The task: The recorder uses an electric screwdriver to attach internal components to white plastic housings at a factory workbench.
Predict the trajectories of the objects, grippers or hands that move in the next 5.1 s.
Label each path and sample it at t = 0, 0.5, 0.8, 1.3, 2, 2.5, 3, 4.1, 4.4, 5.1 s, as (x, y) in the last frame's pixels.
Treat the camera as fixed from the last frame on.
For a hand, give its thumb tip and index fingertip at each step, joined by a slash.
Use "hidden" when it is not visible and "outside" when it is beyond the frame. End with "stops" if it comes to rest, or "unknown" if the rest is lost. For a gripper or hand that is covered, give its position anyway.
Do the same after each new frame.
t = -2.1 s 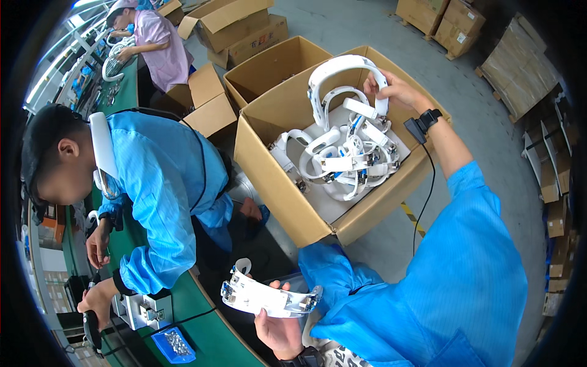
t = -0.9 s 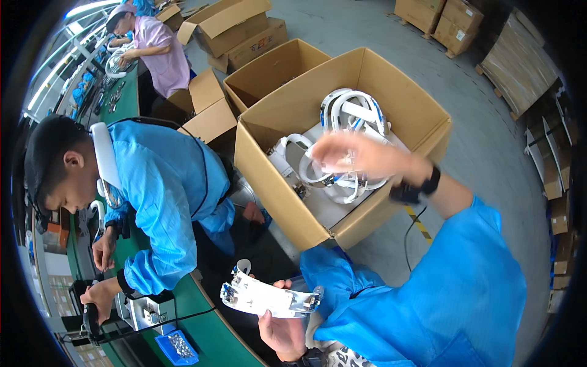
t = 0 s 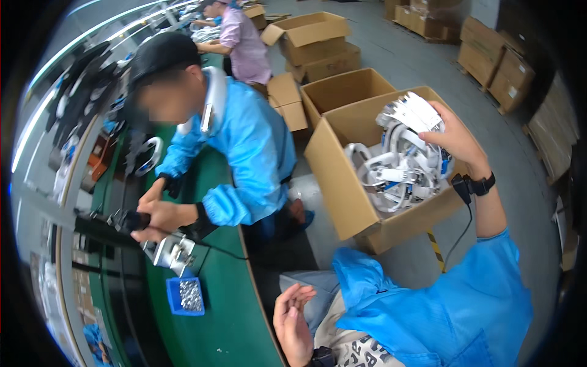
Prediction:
left hand: (299, 305)/(300, 285) (275, 332)/(274, 312) outside/(228, 358) outside unknown
right hand: (425, 137)/(421, 108) (346, 181)/(334, 168) (271, 299)/(265, 297) (247, 349)/(248, 349) (243, 344)/(245, 345) (247, 345)/(249, 347) (247, 346)/(250, 346) unknown

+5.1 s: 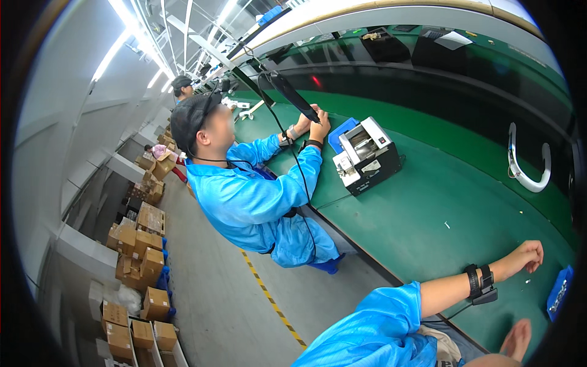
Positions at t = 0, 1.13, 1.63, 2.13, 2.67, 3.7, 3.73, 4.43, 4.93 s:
left hand: (536, 255)/(535, 260) (536, 256)/(537, 261) (530, 251)/(531, 252) (540, 259)/(540, 263) (530, 262)/(531, 267) (535, 268)/(535, 273) (535, 269)/(536, 274) (536, 263)/(536, 266) (540, 260)/(536, 265)
right hand: (515, 331)/(514, 327) outside/(480, 362) unknown

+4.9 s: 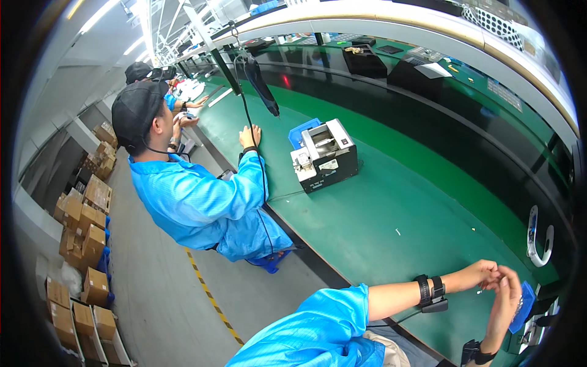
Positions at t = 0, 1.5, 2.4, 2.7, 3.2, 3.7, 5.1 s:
left hand: (495, 274)/(491, 278) (482, 274)/(484, 273) (486, 273)/(487, 273) (484, 274)/(486, 274) (481, 272)/(488, 270) (482, 269)/(487, 267) (485, 275)/(489, 275)
right hand: (504, 277)/(498, 269) (485, 276)/(479, 274) (485, 269)/(480, 269) (484, 268)/(478, 266) outside outside unknown

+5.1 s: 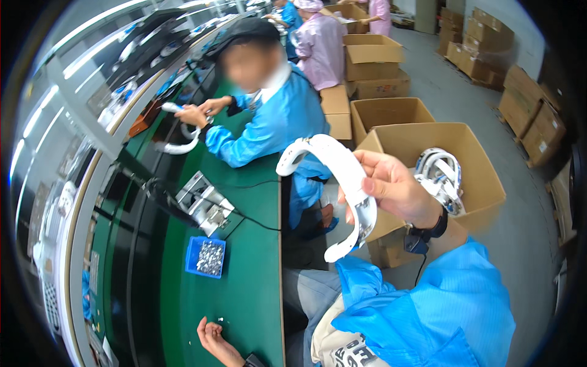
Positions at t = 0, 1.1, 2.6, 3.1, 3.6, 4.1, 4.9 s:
white curved plastic housing: (347, 172) outside outside (190, 348) (192, 329) (190, 323) (186, 326)
black electric screwdriver: (171, 204) (171, 204) (171, 204) (171, 204) (186, 202) (162, 272) (150, 300)
left hand: (206, 328)/(205, 319) outside/(177, 351) outside (211, 345)/(187, 338) (218, 325)/(193, 320) (225, 318)/(191, 310) (221, 312)/(191, 309)
right hand: (367, 180)/(338, 166) (182, 328)/(183, 333) (229, 317)/(221, 308) (204, 250)/(200, 242) (178, 202)/(177, 195) (169, 242)/(156, 272) (197, 264)/(143, 308)

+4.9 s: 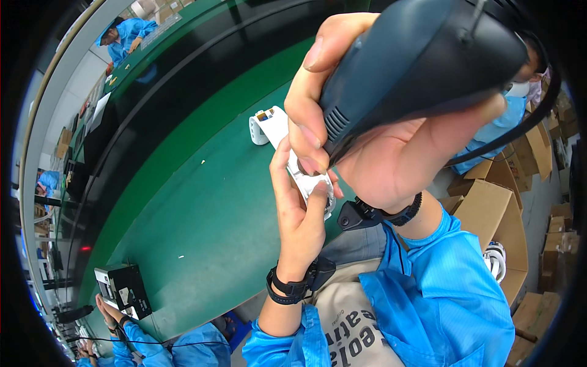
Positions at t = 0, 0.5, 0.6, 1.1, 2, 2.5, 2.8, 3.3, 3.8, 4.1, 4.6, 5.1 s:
white curved plastic housing: (296, 163) (299, 166) (297, 167) (302, 182) (299, 184) (297, 162) (295, 163) (299, 170) (305, 181) (301, 178) (299, 163) (298, 162)
black electric screwdriver: (404, 73) (385, 89) (370, 90) (368, 86) (338, 84) (400, 75) (386, 82) (373, 86) (341, 99) (340, 93) (426, 84) (418, 80)
left hand: (323, 180)/(282, 137) (325, 178)/(282, 136) (325, 181)/(282, 137) (323, 183)/(287, 148) (318, 190)/(261, 154) (322, 186)/(288, 165) (320, 184)/(283, 164) (321, 184)/(284, 163) (320, 181)/(284, 164) (322, 180)/(286, 164) (324, 188)/(294, 165) (315, 197)/(288, 162)
right hand: (517, 155)/(330, 59) (494, 135)/(310, 66) (490, 134)/(307, 68) (466, 134)/(291, 84) (509, 128)/(287, 87) (523, 125)/(325, 80) (510, 113)/(324, 75) (502, 109)/(330, 77) (492, 94)/(317, 66) (493, 90)/(323, 64) (496, 92)/(358, 58) (485, 86)/(362, 55)

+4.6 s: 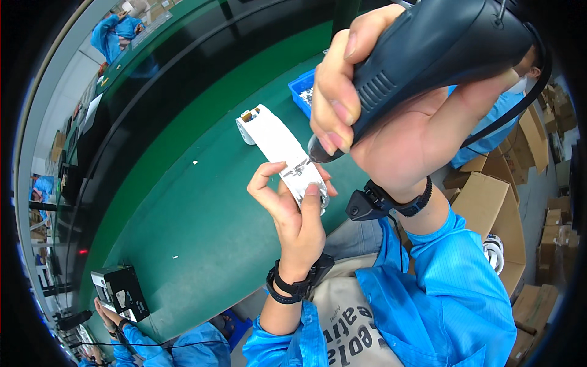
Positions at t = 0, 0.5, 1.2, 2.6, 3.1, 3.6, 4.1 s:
white curved plastic housing: (288, 160) (287, 159) (256, 116) (261, 111) (260, 108) (257, 101) (261, 99)
black electric screwdriver: (417, 64) (401, 64) (298, 16) (272, 18) (331, 19) (369, 23) (401, 65)
left hand: (315, 184)/(282, 162) (305, 195)/(276, 159) (244, 111)/(249, 96) (254, 107)/(256, 92) (252, 108)/(259, 96) (285, 112)/(284, 116) (279, 108)/(284, 118)
right hand: (494, 81)/(342, 45) (482, 76)/(347, 42) outside outside outside (447, 13)/outside (425, 58)/(385, 47)

